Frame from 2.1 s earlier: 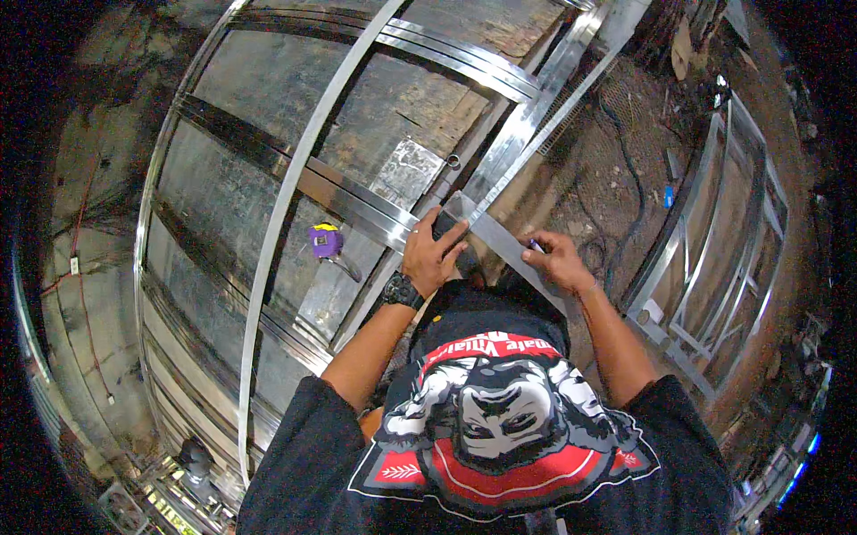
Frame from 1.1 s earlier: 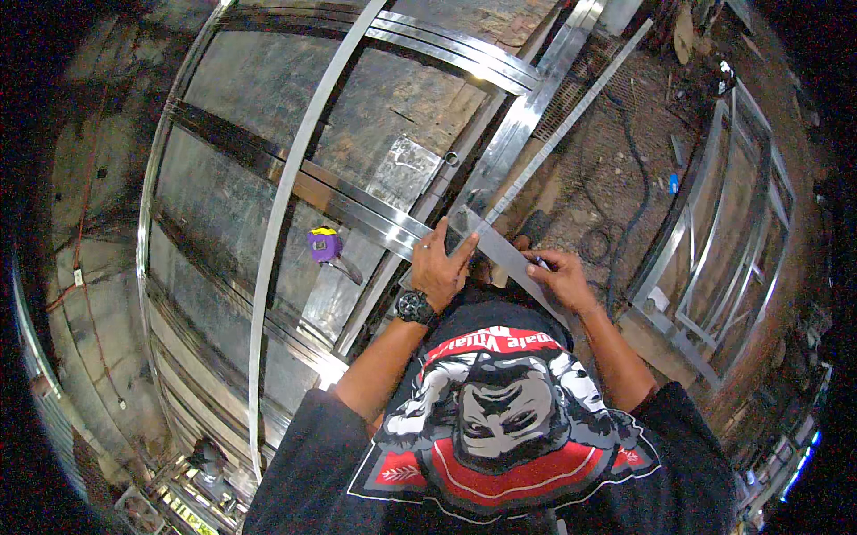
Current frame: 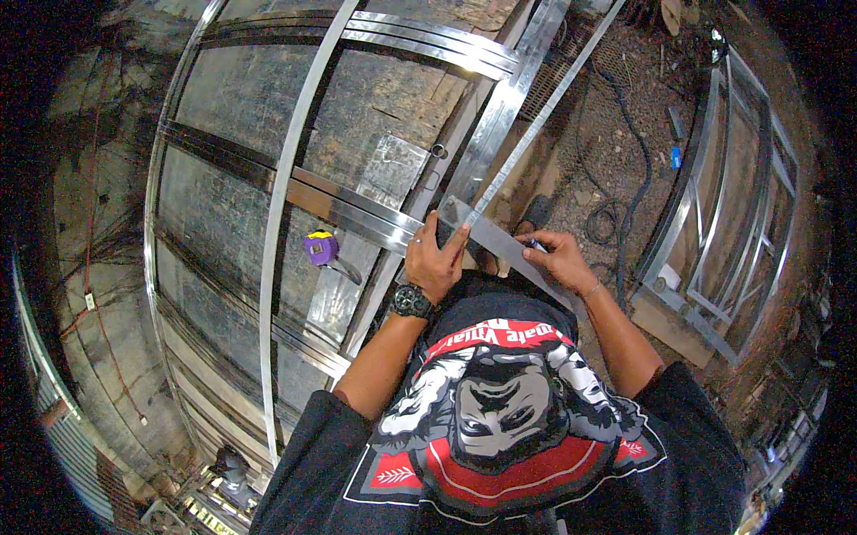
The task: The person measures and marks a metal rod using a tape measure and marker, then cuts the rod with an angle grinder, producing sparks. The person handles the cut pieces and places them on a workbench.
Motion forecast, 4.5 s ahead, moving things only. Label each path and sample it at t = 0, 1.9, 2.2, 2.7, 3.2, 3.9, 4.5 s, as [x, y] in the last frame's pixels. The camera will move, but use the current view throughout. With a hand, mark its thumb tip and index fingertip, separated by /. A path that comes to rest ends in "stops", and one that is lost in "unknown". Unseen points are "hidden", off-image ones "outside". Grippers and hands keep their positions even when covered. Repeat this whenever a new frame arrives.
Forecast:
steel try square with black handle: [491, 237] [494, 244] [493, 238] [494, 238] [495, 234] [493, 236] [485, 259]
long thin metal rod: [497, 183] [500, 189] [500, 182] [497, 185] [496, 185] [481, 201] [479, 206]
marker pen: [537, 246] hidden hidden hidden [544, 244] [535, 246] [525, 263]
left hand: [458, 245]/[470, 224] [458, 255]/[472, 229] [457, 251]/[470, 224] [456, 250]/[470, 225] [465, 243]/[461, 212] [446, 263]/[421, 239] [451, 258]/[433, 236]
right hand: [526, 253]/[520, 241] [488, 221]/[484, 220] [490, 219]/[485, 217] [500, 222]/[494, 220] [532, 255]/[528, 239] [526, 257]/[520, 240] [515, 274]/[511, 257]

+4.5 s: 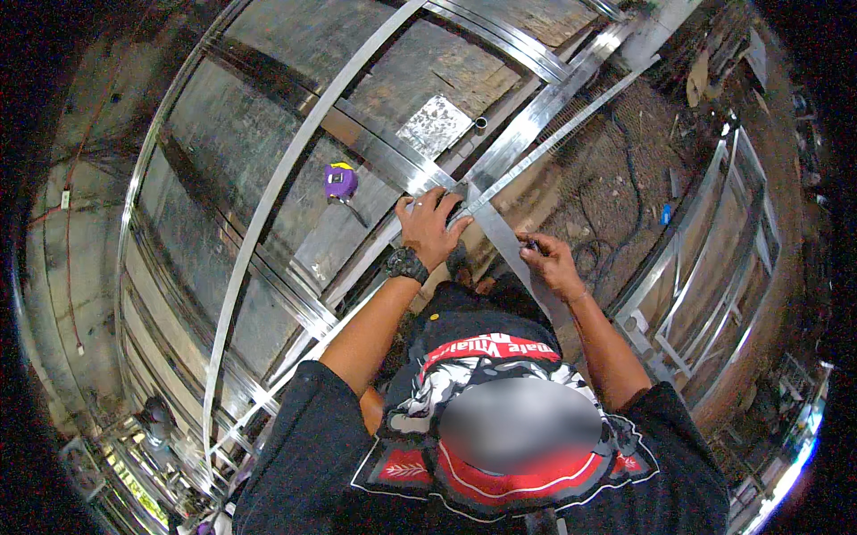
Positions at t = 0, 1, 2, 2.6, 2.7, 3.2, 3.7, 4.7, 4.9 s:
marker pen: [533, 246] [528, 250] [529, 250] [520, 233] [511, 229] hidden hidden hidden hidden
right hand: [522, 255]/[520, 239] [519, 258]/[514, 244] [519, 258]/[513, 244] [521, 228]/[514, 220] [509, 220]/[504, 218] [489, 214]/[487, 215] stops

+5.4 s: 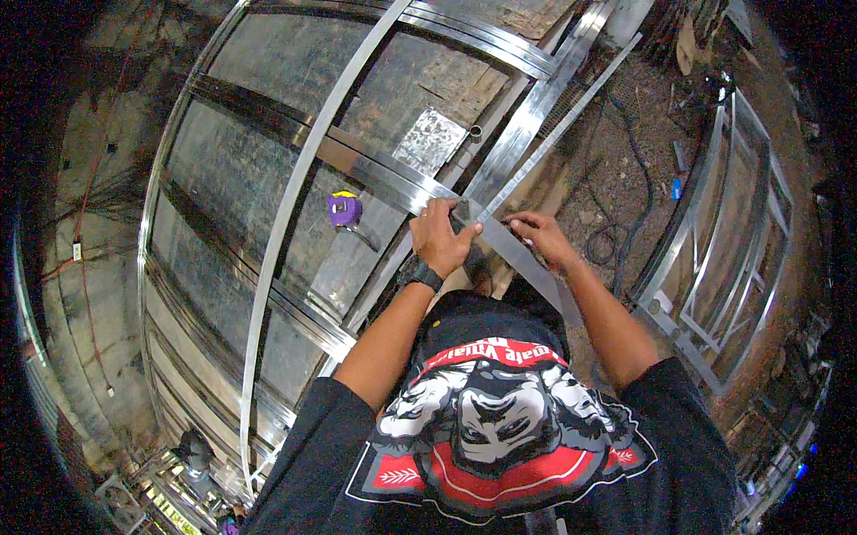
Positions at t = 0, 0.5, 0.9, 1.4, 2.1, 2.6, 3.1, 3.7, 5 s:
steel try square with black handle: [502, 241] [500, 241] [506, 245] [505, 240] [496, 254] [487, 259] stops
long thin metal rod: [506, 189] [505, 190] [506, 187] [498, 197] [493, 209] [486, 213] stops
marker pen: hidden hidden [531, 240] [543, 254] [533, 270] [525, 276] [516, 219] [507, 212] [508, 212]
left hand: [478, 227]/[455, 203] [477, 228]/[454, 202] [477, 226]/[453, 202] [467, 253]/[447, 221] [458, 259]/[434, 231] [462, 252]/[430, 223] [461, 253]/[430, 224] [453, 261]/[427, 223] [456, 259]/[429, 226]
right hand: [511, 224]/[505, 224] [495, 216]/[492, 218] [518, 228]/[514, 227] [534, 261]/[532, 246] [526, 278]/[523, 261] [519, 284]/[515, 265] [497, 218]/[502, 226] [488, 204]/[494, 214] [489, 208]/[493, 211]

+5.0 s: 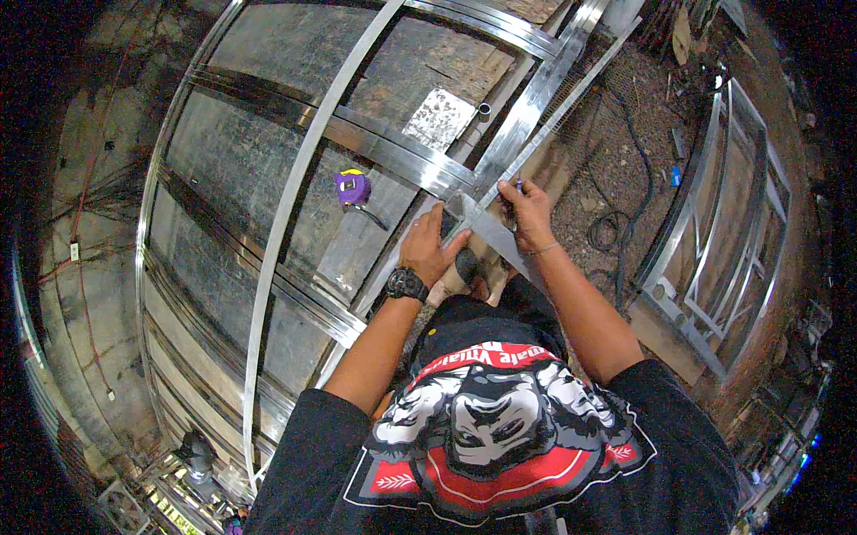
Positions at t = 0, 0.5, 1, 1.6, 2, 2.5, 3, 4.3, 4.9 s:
marker pen: [518, 189] [517, 189] [517, 189] [516, 190] [526, 228] hidden hidden hidden [521, 207]
right hand: [499, 185]/[502, 188] [496, 187]/[501, 189] [496, 187]/[501, 189] [497, 185]/[501, 191] [522, 210]/[512, 209] [494, 217]/[492, 213] [491, 217]/[489, 213] [496, 220]/[495, 213] [518, 208]/[515, 205]

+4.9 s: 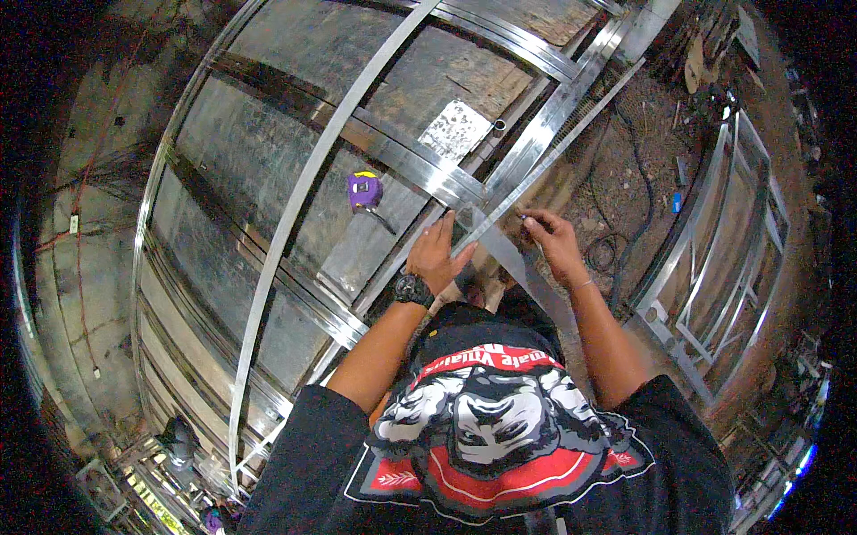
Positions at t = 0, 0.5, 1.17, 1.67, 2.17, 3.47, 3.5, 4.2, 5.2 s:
steel try square with black handle: [501, 247] [500, 243] [491, 244] [489, 234] [480, 247] [465, 207] [464, 209] [455, 222] [456, 240]
long thin metal rod: [502, 209] [504, 208] [496, 214] [492, 208] [474, 229] [460, 190] stops
marker pen: [528, 223] [526, 248] [513, 236] [513, 223] [505, 236] [496, 168] [495, 166] [498, 150] [502, 158]
left hand: [472, 246]/[449, 212] [477, 247]/[453, 208] [459, 267]/[434, 227] [459, 262]/[429, 222] [441, 277]/[440, 255] [434, 231]/[432, 234] [433, 231]/[431, 235] [414, 238]/[412, 235] [430, 247]/[399, 228]
right hand: [525, 223]/[522, 220] [510, 247]/[516, 243] [484, 233]/[515, 252] [486, 228]/[514, 234] [475, 238]/[511, 254] [475, 169]/[486, 176] [475, 166]/[485, 173] [474, 150]/[483, 154] [478, 150]/[486, 153]

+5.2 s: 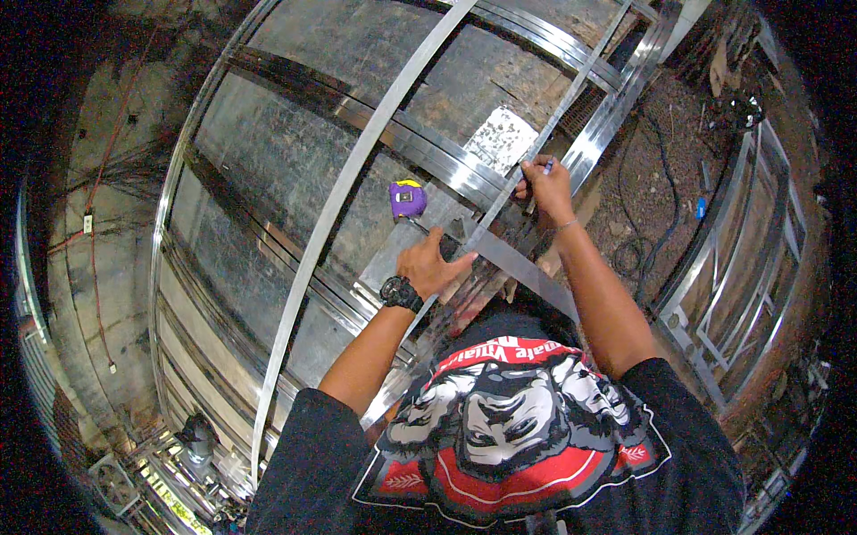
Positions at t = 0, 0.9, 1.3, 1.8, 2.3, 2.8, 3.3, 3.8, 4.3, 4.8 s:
marker pen: [546, 170] [554, 189] [512, 146] [460, 169] [457, 196] stops
right hand: [523, 161]/[530, 164] [546, 184]/[544, 168] [500, 157]/[496, 165] [461, 196]/[476, 194] [471, 219]/[480, 212] [473, 218]/[478, 212] [454, 207]/[468, 208] [478, 221]/[478, 215] stops

